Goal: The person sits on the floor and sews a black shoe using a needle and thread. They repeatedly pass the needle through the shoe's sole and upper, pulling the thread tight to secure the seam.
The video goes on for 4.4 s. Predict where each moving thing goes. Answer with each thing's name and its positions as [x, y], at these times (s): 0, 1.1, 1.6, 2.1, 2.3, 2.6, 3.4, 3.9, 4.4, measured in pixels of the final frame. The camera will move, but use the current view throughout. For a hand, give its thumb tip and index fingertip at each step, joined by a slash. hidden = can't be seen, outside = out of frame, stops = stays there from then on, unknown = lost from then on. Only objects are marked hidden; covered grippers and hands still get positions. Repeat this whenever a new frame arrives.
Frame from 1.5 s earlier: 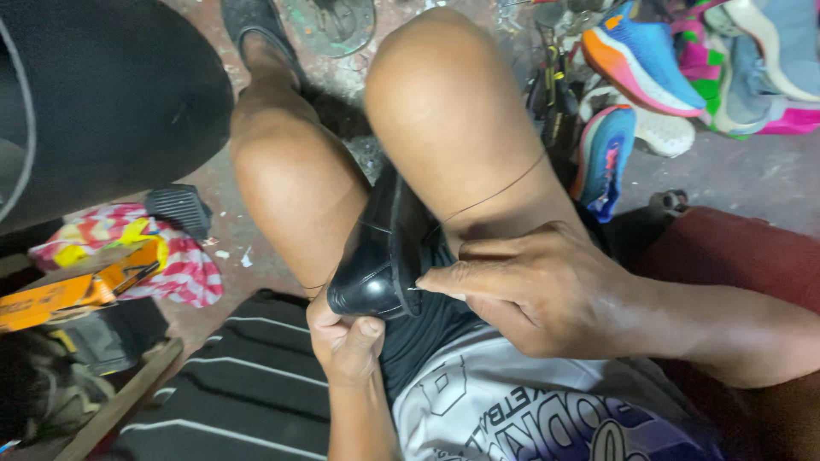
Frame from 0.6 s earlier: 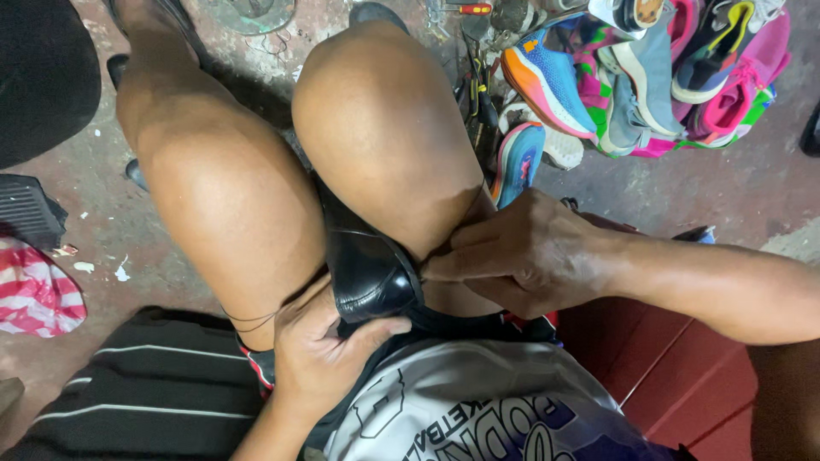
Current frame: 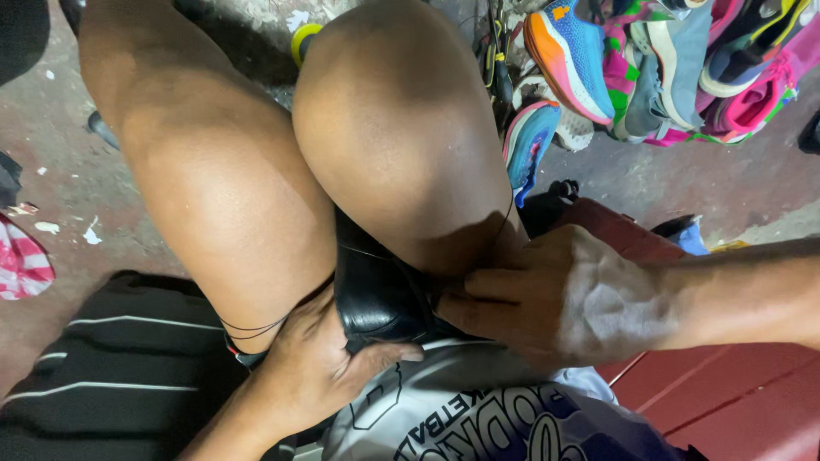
black leather shoe: [377, 288] [371, 279] [365, 284] [367, 286] [365, 285] [363, 287] [360, 282] stops
left hand: [417, 355]/[400, 305] [409, 336]/[396, 292] [422, 345]/[385, 309] [411, 340]/[400, 310] [406, 337]/[398, 314] [403, 337]/[393, 310] [401, 335]/[387, 315] [401, 326]/[386, 308] [401, 326]/[383, 307]
right hand: [498, 330]/[447, 307] [449, 320]/[445, 302] [461, 326]/[444, 310] [459, 320]/[449, 291] [442, 325]/[468, 287] [456, 324]/[464, 288] [471, 304]/[442, 299] [456, 307]/[452, 301] [456, 311]/[450, 302]

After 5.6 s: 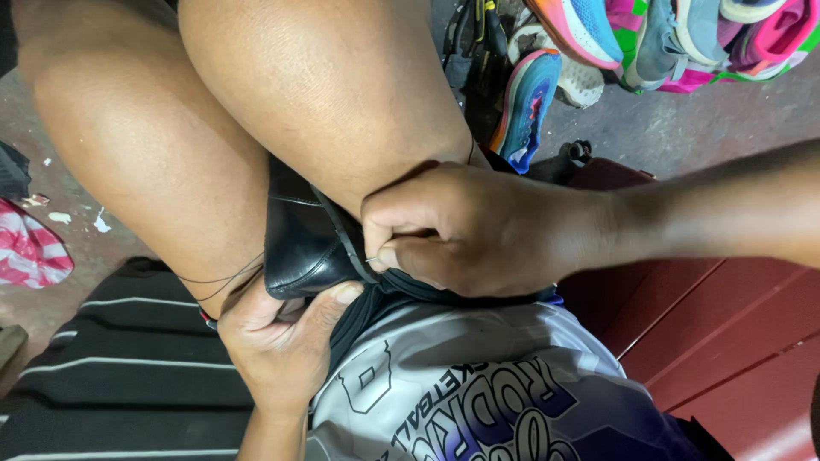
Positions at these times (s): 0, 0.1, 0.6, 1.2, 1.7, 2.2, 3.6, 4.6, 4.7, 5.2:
black leather shoe: [307, 236] [307, 239] [302, 240] [304, 236] [324, 232] [351, 216] [331, 238] [327, 248] [334, 250] [332, 264]
stitching awl with wooden handle: [377, 256] [375, 257] [368, 263] [405, 249] [434, 238] [508, 199] [416, 252] [427, 239] [441, 220] [461, 227]
black thread: [223, 279] [223, 279] [223, 279] [223, 279] [223, 279] [223, 279] [197, 283] [204, 282] [399, 244] [395, 256]
left hand: [358, 287]/[335, 261] [359, 288]/[336, 262] [357, 289]/[336, 263] [361, 287]/[340, 261] [156, 337]/[185, 335] [333, 306]/[306, 294] [346, 267]/[353, 267] [336, 278]/[339, 270] [339, 284]/[339, 274] [304, 325]/[277, 311]
right hand: [399, 254]/[398, 263] [399, 257]/[399, 264] [396, 255]/[396, 259] [387, 254]/[385, 254] [425, 252]/[423, 245] [475, 221]/[466, 225] [430, 256]/[422, 245] [417, 273]/[476, 218] [421, 260]/[482, 204] [439, 259]/[481, 214]

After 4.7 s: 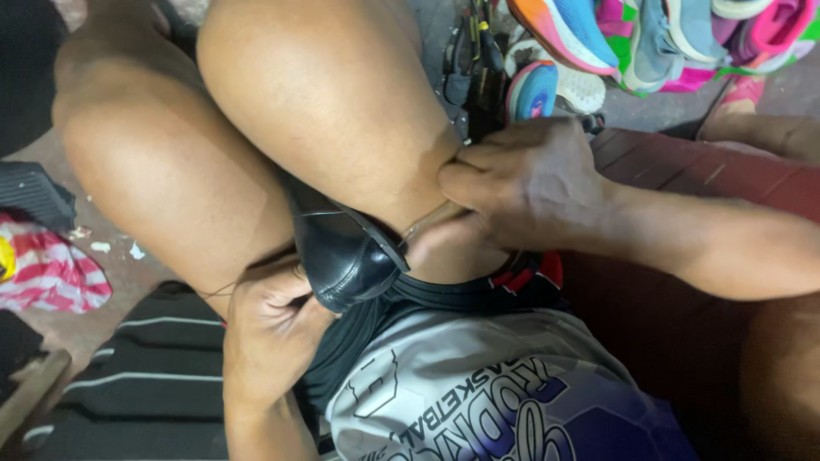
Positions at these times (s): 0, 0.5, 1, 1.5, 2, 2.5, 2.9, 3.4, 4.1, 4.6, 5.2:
black leather shoe: [341, 246] [333, 250] [333, 250] [333, 250] [333, 250] [333, 250] [333, 250] [333, 250] [328, 255] stops
stitching awl with wooden handle: [438, 215] [456, 220] [438, 282] [501, 225] [365, 252] [409, 259] [442, 264] [445, 271] [430, 254] [424, 254] [431, 252]
black thread: [405, 243] [400, 253] [415, 245] [424, 260] [338, 268] [393, 192] [394, 228] [410, 208] [276, 264] [267, 265] [260, 278]
left hand: [348, 280]/[348, 271] [313, 312]/[288, 297] [382, 270]/[370, 268] [376, 303]/[374, 233] [404, 308]/[314, 213] [418, 301]/[328, 197] [411, 296]/[297, 187] [264, 320]/[242, 276] [258, 332]/[265, 308] [293, 312]/[291, 299] [182, 334]/[139, 333]
right hand: [421, 253]/[477, 199] [436, 249]/[475, 207] [440, 315]/[435, 249] [461, 275]/[452, 265] [402, 241]/[404, 230] outside [462, 270]/[416, 236] [416, 323]/[372, 250] [388, 300]/[367, 226] [380, 304]/[354, 234] [387, 299]/[357, 228]

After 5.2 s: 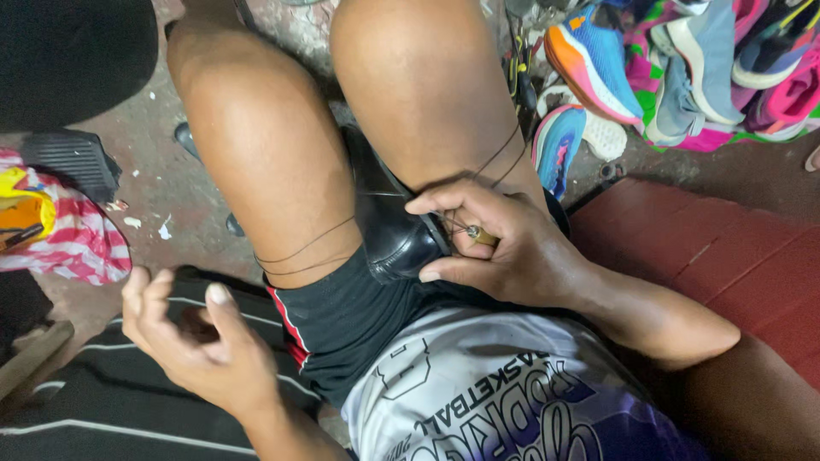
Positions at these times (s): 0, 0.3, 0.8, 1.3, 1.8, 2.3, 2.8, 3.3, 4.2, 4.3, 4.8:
black leather shoe: [391, 218] [407, 214] [397, 215] [396, 213] [410, 211] [400, 225] [402, 206] [329, 221] [312, 133] [305, 141] [258, 151]
stitching awl with wooden handle: [478, 234] [501, 220] [502, 231] [458, 220] [561, 158] [530, 168] [504, 177] hidden hidden hidden hidden
black thread: [320, 237] [313, 239] [472, 205] [460, 216] [481, 196] [465, 199] [470, 188] [445, 210] [572, 150] [569, 141] [524, 101]
left hand: [231, 284]/[196, 275] [398, 259]/[386, 255] [393, 244]/[400, 236] [394, 244]/[389, 227] [414, 249]/[418, 236] [412, 269]/[411, 266] [440, 266]/[429, 243] [247, 268]/[266, 218] [159, 204]/[187, 151] [156, 211]/[180, 157] [119, 243]/[133, 189]
right hand: [430, 274]/[414, 204] [448, 268]/[434, 196] [493, 283]/[466, 165] [459, 251]/[470, 216] [547, 183]/[546, 211] [468, 221]/[498, 238] [485, 185]/[489, 212] [539, 161]/[521, 181] outside/[798, 98] outside/[798, 67] outside

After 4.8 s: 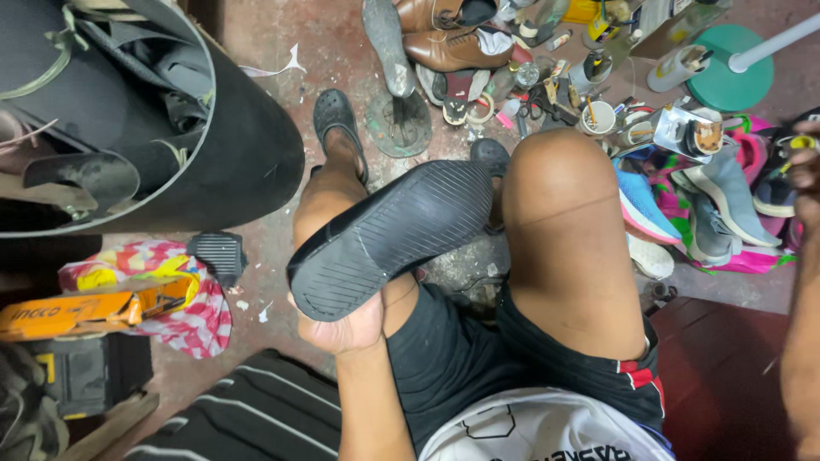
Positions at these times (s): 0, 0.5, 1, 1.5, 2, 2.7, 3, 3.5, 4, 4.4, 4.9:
black leather shoe: [388, 238] [423, 233] [435, 227] [433, 235] [433, 240] [460, 235] [455, 238] stops
stitching awl with wooden handle: hidden hidden [500, 282] [459, 284] [462, 289] [519, 272] [509, 280] [513, 284] stops
black thread: [570, 207] [589, 242] [518, 234] stops
left hand: [291, 297]/[308, 261] [335, 280]/[360, 233] [354, 285]/[373, 247] [370, 299]/[384, 254] [380, 308]/[398, 275] [483, 301]/[470, 287] [491, 307]/[477, 277] [495, 321]/[483, 284] [476, 291]/[474, 286] stops
right hand: [799, 113]/[778, 124] [697, 188]/[673, 188] [467, 279]/[444, 261] [469, 290]/[444, 272] [482, 291]/[454, 276] [552, 276]/[520, 263] [547, 288]/[514, 272] [538, 301]/[516, 277] [565, 308]/[519, 277] [543, 297]/[526, 274] [555, 296]/[523, 283]

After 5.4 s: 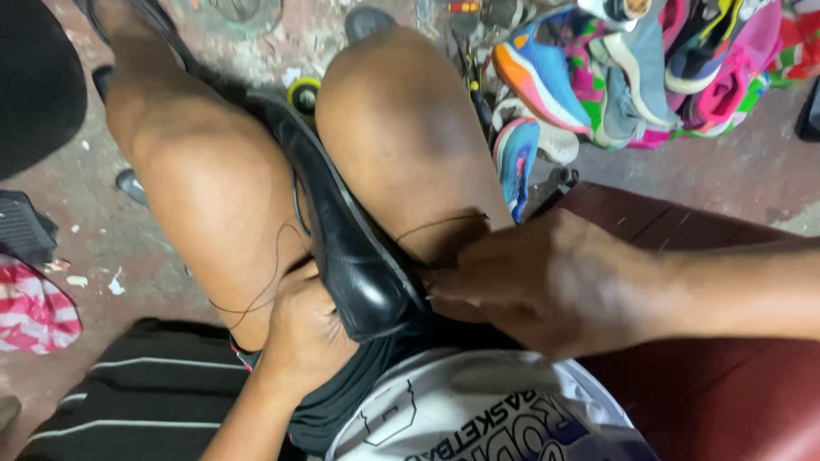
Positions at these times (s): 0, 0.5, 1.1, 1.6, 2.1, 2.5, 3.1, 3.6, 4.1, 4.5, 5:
black leather shoe: [341, 228] [345, 231] [330, 232] [323, 237] [324, 231] [326, 233] [325, 224] [325, 231] [330, 237] [325, 238] [337, 231]
stitching awl with wooden handle: [433, 296] [428, 299] [422, 303] [430, 302] [424, 301] [419, 291] [418, 302] [414, 309] [409, 316] [410, 298] [430, 301]
left hand: [380, 296]/[379, 286] [383, 299]/[383, 287] [371, 305]/[371, 293] [361, 306]/[360, 298] [357, 304]/[358, 296] [360, 306]/[358, 296] [358, 302]/[358, 295] [357, 304]/[360, 298] [358, 306]/[364, 300] [361, 310]/[365, 302] [371, 303]/[370, 292]
right hand: [478, 317]/[436, 297] [479, 303]/[443, 295] [455, 314]/[434, 306] [442, 317]/[425, 309] [439, 315]/[423, 309] [444, 319]/[431, 304] [441, 312]/[429, 310] [436, 324]/[431, 311] [436, 327]/[430, 314] [446, 333]/[439, 319] [454, 314]/[458, 303]

